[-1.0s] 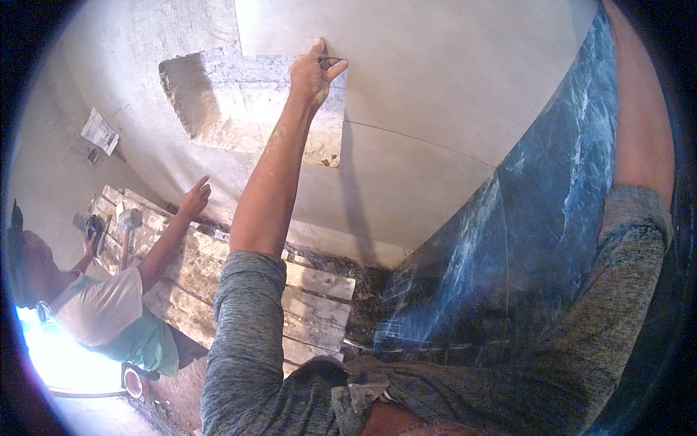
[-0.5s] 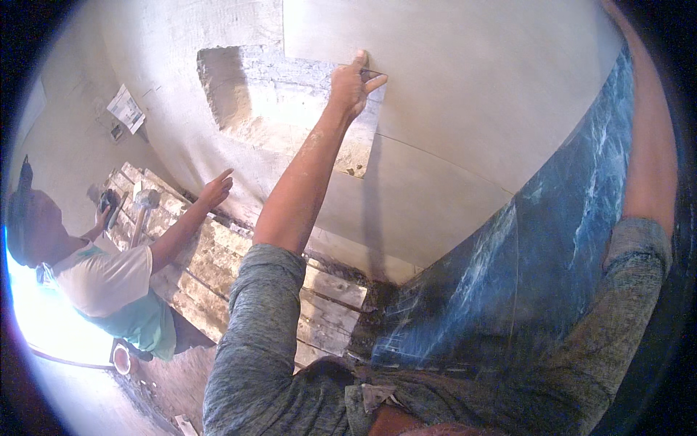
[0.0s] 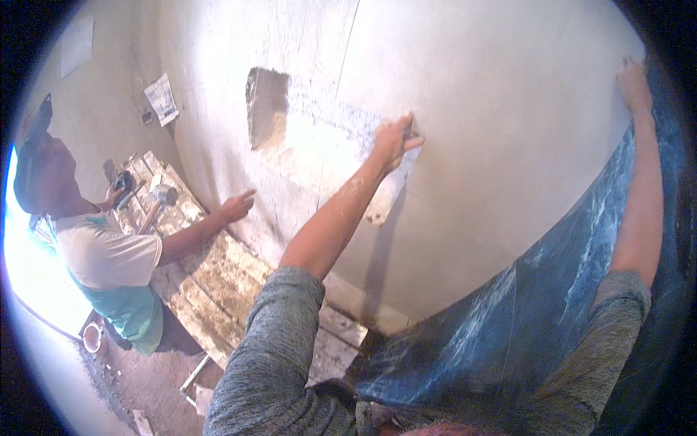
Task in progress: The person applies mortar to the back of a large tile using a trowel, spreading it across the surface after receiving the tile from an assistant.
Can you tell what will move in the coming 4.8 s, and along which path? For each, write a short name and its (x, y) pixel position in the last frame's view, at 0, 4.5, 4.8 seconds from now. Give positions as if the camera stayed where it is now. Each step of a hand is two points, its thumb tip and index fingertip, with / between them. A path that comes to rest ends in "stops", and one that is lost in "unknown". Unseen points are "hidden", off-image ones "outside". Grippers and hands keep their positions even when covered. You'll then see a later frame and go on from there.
large notched ceramic tile: (490, 120) (366, 190) (337, 189)
left hand: (410, 115)/(411, 125) (225, 194)/(261, 170) (199, 216)/(229, 186)

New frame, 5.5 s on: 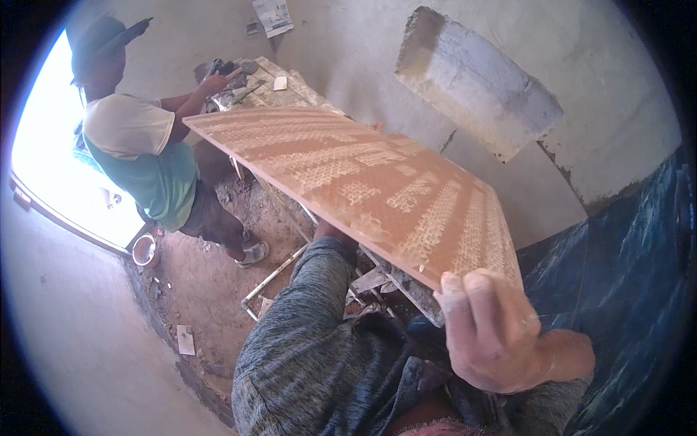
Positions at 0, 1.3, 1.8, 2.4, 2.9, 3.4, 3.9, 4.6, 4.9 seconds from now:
large notched ceramic tile: (376, 185) (357, 190) (363, 188) (367, 182) (360, 185) (366, 187) (368, 186) (375, 187) (364, 182)
left hand: (335, 131)/(364, 121) (301, 194)/(326, 188) (238, 208)/(265, 185) (237, 212)/(260, 184) (244, 208)/(269, 180) (279, 212)/(306, 197) (287, 215)/(306, 206) (298, 204)/(316, 198) (297, 211)/(314, 209)
right hand: (450, 301)/(456, 280) (381, 312)/(386, 307) (365, 311)/(372, 302) (364, 308)/(365, 299) (360, 301)/(362, 288) (362, 300)/(362, 282) (457, 188)/(467, 181) (476, 180)/(472, 181) (476, 183)/(475, 185)

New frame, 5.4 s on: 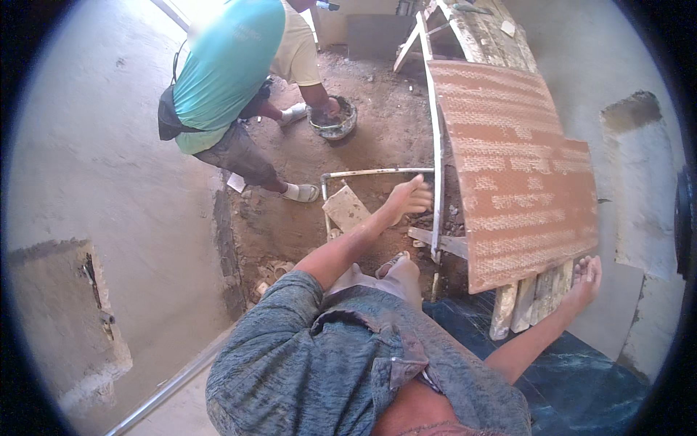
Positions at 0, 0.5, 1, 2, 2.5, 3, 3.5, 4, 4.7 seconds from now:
left hand: (417, 177)/(426, 188) (329, 228)/(321, 227) (319, 241)/(314, 235) (292, 215)/(289, 219) (314, 246)/(306, 248) (312, 269)/(314, 277) (300, 260)/(301, 267) (277, 252)/(275, 263) (239, 211)/(246, 217)
right hand: (592, 261)/(593, 255) (387, 226)/(386, 222) (375, 202)/(375, 203) (341, 175)/(344, 177) (354, 181)/(356, 183) (352, 179)/(357, 177) (360, 186)/(365, 187) (381, 205)/(381, 210) (345, 199)/(344, 202)

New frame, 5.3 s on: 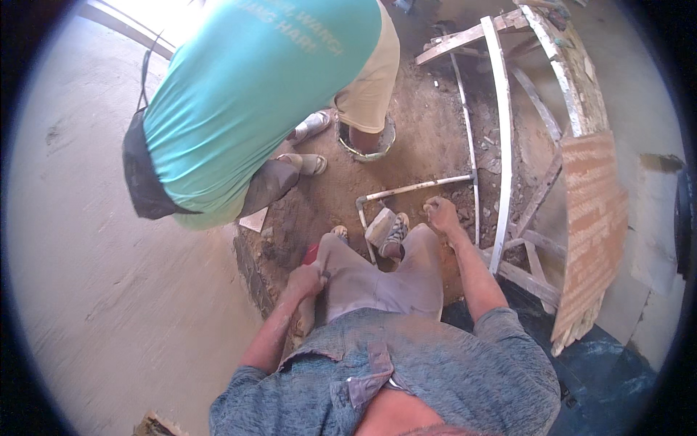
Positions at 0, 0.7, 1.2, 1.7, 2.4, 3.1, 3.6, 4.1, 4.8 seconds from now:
wooden-handled trowel: hidden (348, 131) (349, 134) (367, 131) (408, 175) (371, 173) (381, 177) (373, 178) (384, 183)
mortar bucket with green handle: (366, 136) (364, 134) (363, 133) (362, 134) (365, 159) (365, 152) (375, 157) (373, 161) (376, 163)
left hand: (324, 277)/(316, 275) (364, 158)/(362, 150) (373, 161)/(369, 157) (372, 160)/(367, 158) (362, 142)/(357, 142) (333, 135)/(333, 140) (345, 139)/(347, 148) (344, 144)/(348, 154) (347, 145)/(350, 156)
right hand: (427, 206)/(428, 206) (404, 148)/(403, 149) (357, 130)/(362, 134) (372, 116)/(366, 117) (424, 187)/(420, 177) (383, 177)/(384, 173) (384, 181)/(387, 180) (376, 182)/(375, 185) (391, 189)/(392, 184)

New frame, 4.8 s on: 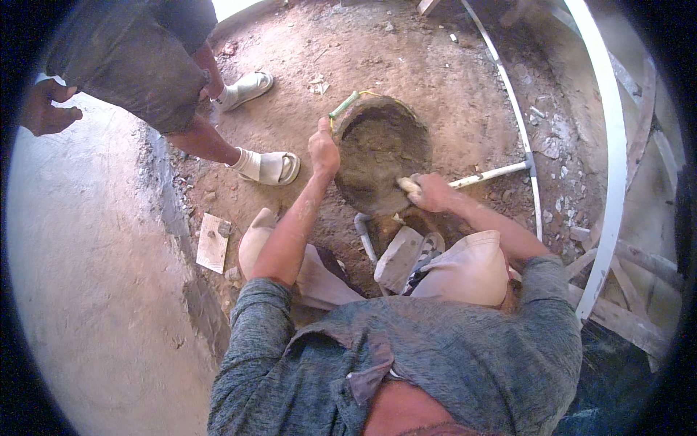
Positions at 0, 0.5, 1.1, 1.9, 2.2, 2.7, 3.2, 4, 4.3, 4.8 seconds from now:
wooden-handled trowel: (397, 183) (381, 189) (388, 180) hidden hidden hidden hidden hidden hidden hidden
mortar bucket with green handle: (381, 154) (393, 154) (360, 149) (366, 144) stops
left hand: (320, 119)/(332, 142) (330, 120)/(341, 144) (291, 124)/(301, 147) (324, 189)/(335, 230) unknown
right hand: (412, 194)/(412, 185) (385, 204)/(386, 205) (404, 205)/(400, 201) unknown

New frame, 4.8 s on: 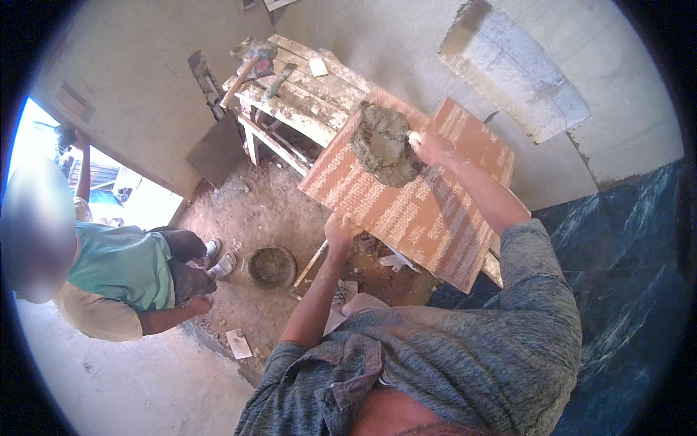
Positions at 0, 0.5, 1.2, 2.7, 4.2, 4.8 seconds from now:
wooden-handled trowel: (403, 144) (413, 145) (405, 153) (387, 173) (373, 179) (358, 177)
right hand: (414, 140)/(423, 141) (426, 147)/(436, 144) (411, 146)/(415, 160) (396, 174)/(401, 189) (381, 186)/(397, 180) (362, 179)/(380, 176)

